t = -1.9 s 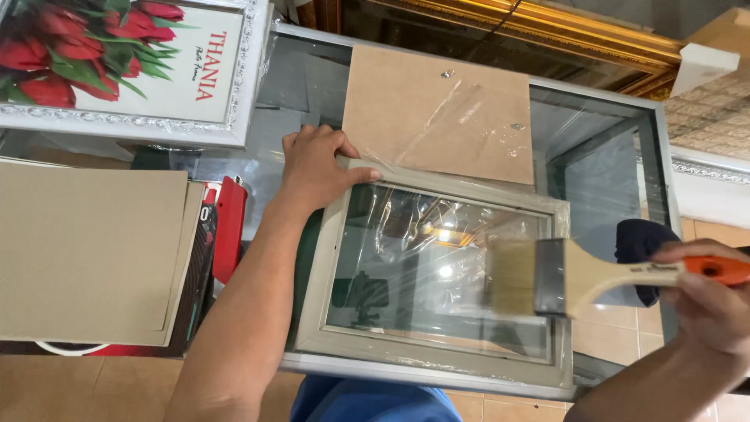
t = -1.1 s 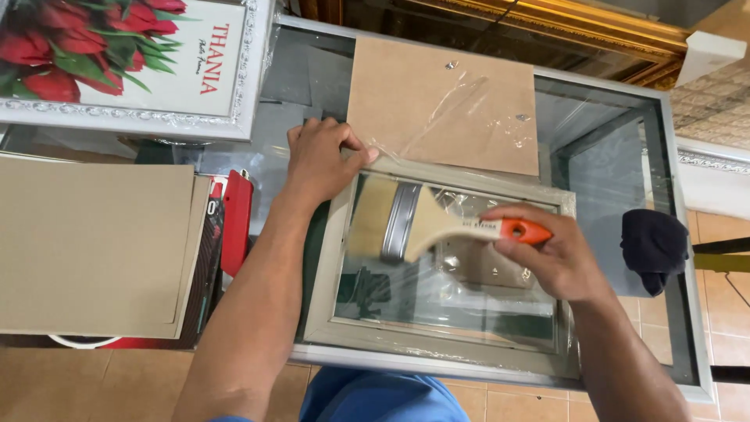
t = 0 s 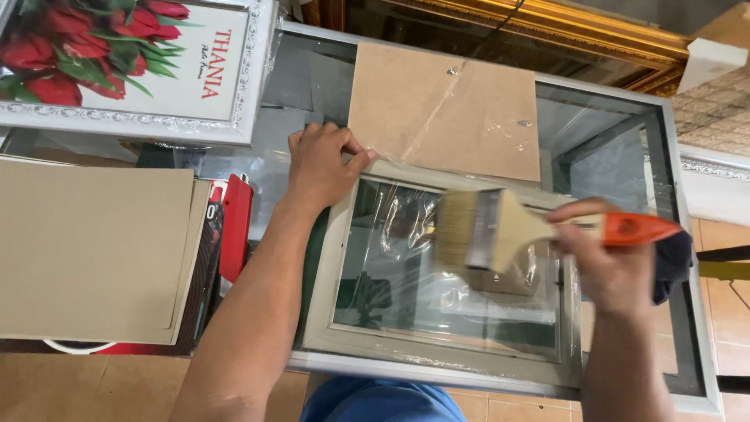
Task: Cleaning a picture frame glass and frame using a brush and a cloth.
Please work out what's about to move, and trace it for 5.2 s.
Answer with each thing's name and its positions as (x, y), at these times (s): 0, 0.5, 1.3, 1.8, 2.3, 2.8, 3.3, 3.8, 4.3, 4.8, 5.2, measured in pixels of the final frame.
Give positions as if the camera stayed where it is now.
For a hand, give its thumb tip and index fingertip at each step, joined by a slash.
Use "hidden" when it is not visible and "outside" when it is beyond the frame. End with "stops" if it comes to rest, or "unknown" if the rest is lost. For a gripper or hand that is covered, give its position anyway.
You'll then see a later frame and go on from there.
wide paintbrush with orange-tipped handle: (525, 230) (673, 202) (610, 138) stops
dark navy cloth: (671, 260) (671, 260) (671, 260) (638, 242) (410, 208) (374, 190) (419, 201) (538, 225) (450, 247) (390, 206) (532, 228)
left hand: (374, 154)/(358, 163) (373, 155)/(358, 161) (385, 178)/(362, 162) (384, 176)/(360, 160) (386, 180)/(364, 161) (376, 164)/(364, 160) (373, 161)/(361, 157) (374, 159)/(366, 149) (446, 239)/(445, 207) (398, 242)/(394, 195) (532, 254)/(541, 225)
right hand: (572, 233)/(575, 214) (738, 211)/(722, 197) (651, 214)/(675, 189) (634, 243)/(661, 225) (410, 225)/(426, 196) (372, 209)/(388, 185) (414, 220)/(431, 191) (524, 238)/(550, 217) (471, 284)/(455, 224) (551, 213)/(551, 197) (543, 218)/(549, 192)

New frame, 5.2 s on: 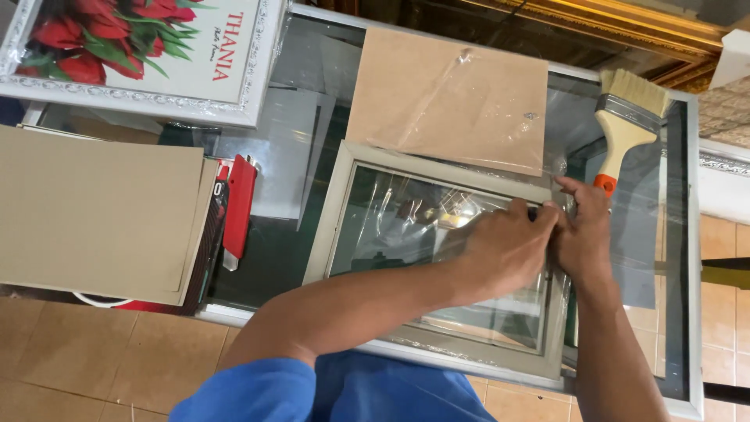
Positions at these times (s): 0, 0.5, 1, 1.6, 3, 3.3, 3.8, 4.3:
dark navy cloth: (533, 215) (373, 175) (527, 257) (526, 257) (460, 212) (499, 206) (481, 195) (346, 177)
left hand: (529, 240)/(542, 211) (377, 207)/(373, 176) (552, 245)/(538, 162) (298, 28)/outside (288, 49)/(277, 28) (354, 121)/(350, 117) (356, 117)/(336, 127) (357, 116)/(337, 126)
right hand: (548, 205)/(556, 178) (552, 204)/(557, 187) (552, 207)/(559, 189) (552, 208)/(558, 191) (458, 238)/(458, 195) (486, 231)/(500, 192) (471, 215)/(485, 186) (349, 191)/(336, 158)

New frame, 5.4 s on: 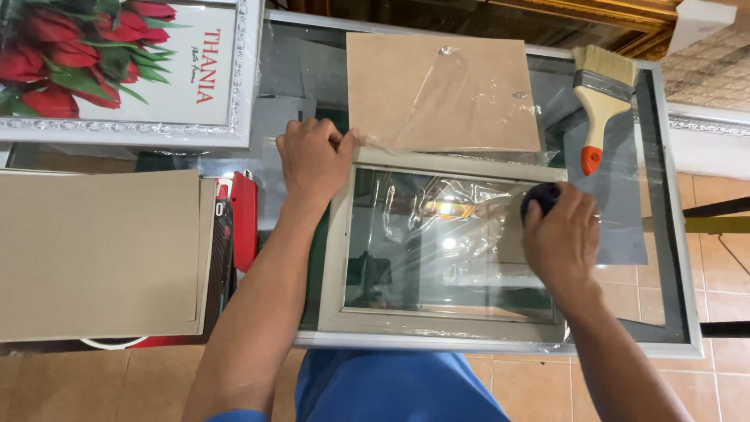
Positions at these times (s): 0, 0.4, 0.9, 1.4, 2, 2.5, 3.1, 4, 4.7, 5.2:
dark navy cloth: (539, 202) (364, 181) (511, 282) (390, 247) (365, 193) (534, 195) (398, 270) (408, 194) (360, 194) (361, 192)
left hand: (359, 137)/(339, 148) (355, 136)/(336, 149) (358, 134)/(340, 150) (361, 133)/(342, 147) (363, 136)/(342, 148) (373, 152)/(352, 150) (370, 154)/(347, 147) (371, 150)/(349, 146) (354, 142)/(340, 147) (366, 148)/(348, 147)
right hand: (530, 210)/(560, 189) (370, 192)/(357, 165) (531, 308)/(493, 282) (395, 268)/(384, 235) (365, 211)/(376, 184) (535, 208)/(546, 191) (424, 290)/(389, 272) (406, 207)/(418, 186) (372, 209)/(365, 189) (365, 203)/(357, 181)

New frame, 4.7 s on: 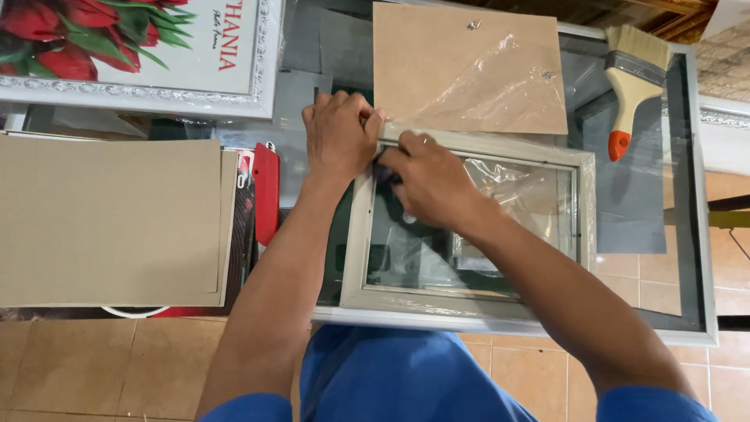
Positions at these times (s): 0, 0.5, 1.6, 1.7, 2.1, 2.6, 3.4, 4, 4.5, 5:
dark navy cloth: (384, 171) (389, 169) (433, 246) (386, 250) (553, 209) (524, 193) (395, 278) (487, 164) (477, 161) (472, 161)
left hand: (383, 116)/(368, 120) (397, 122)/(377, 120) (392, 121)/(375, 117) (393, 121)/(376, 117) (397, 123)/(378, 119) (393, 121)/(376, 116) (385, 114)/(373, 109) (493, 192)/(482, 143) (470, 160)/(461, 140) (469, 153)/(477, 125)
right hand: (398, 187)/(393, 166) (393, 180)/(386, 157) (465, 273)/(434, 256) (404, 260)/(382, 244) (548, 213)/(568, 203) (515, 191)/(526, 167) (414, 293)/(392, 273) (495, 172)/(506, 144) (492, 173)/(483, 169) (469, 178)/(481, 159)

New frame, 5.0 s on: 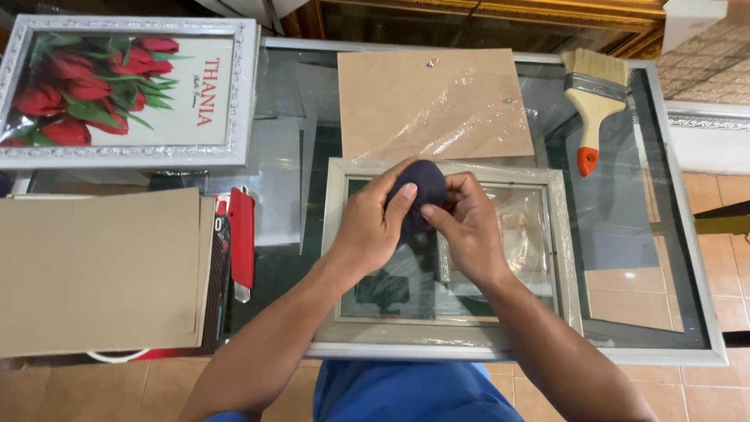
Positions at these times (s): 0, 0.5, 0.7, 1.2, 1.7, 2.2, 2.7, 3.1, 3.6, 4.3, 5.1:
dark navy cloth: (420, 195) (350, 187) (387, 181) (379, 192) (371, 206) (403, 219) (436, 234) (445, 235) (519, 253) (516, 264) (401, 294)
left hand: (410, 188)/(419, 160) (350, 202)/(341, 178) (387, 193)/(367, 180) (561, 204)/(542, 191) (368, 217)/(350, 202) (525, 231)/(512, 215) (432, 248)/(417, 233) (450, 251)/(426, 235) (510, 263)/(500, 246) (503, 278)/(499, 258) (391, 294)/(405, 300)
right hand: (421, 210)/(432, 190) (547, 189)/(549, 174) (559, 192)/(549, 167) (570, 184)/(555, 165) (565, 193)/(550, 169) (549, 186)/(547, 167) (545, 184)/(547, 166) (546, 179)/(542, 165) (543, 178)/(538, 163) (544, 180)/(543, 166) (553, 181)/(551, 166)

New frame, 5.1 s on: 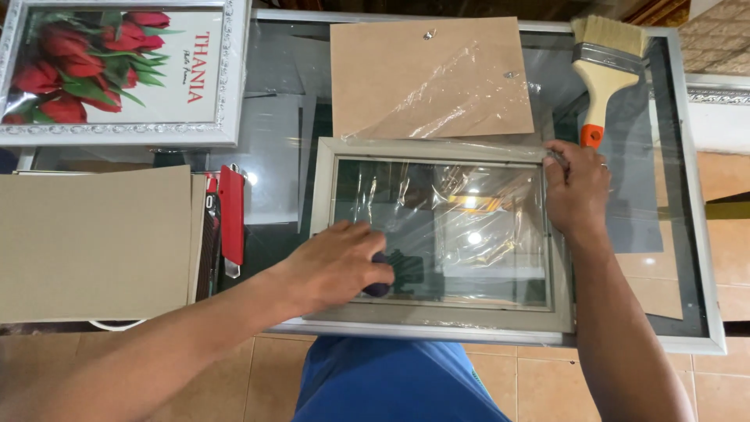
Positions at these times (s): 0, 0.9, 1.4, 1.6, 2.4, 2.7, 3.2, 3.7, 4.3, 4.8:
dark navy cloth: (377, 277) (361, 220) (534, 193) (524, 209) (474, 290) (354, 274) (482, 198) (467, 179) (337, 268) (449, 247)
left hand: (367, 276)/(382, 282) (346, 234)/(343, 205) (512, 197)/(512, 185) (524, 185)/(523, 170) (466, 280)/(471, 288) (333, 273)/(360, 272) (477, 196)/(472, 172) (328, 151)/(324, 140) (325, 149)/(323, 141) (328, 144)/(319, 146)
right hand: (549, 165)/(548, 148) (543, 168)/(540, 151) (543, 167)/(538, 148) (547, 167)/(537, 148) (545, 165)/(534, 149) (548, 165)/(537, 148) (490, 206)/(504, 151) (459, 193)/(478, 170) (359, 290)/(331, 263) (444, 265)/(462, 237)

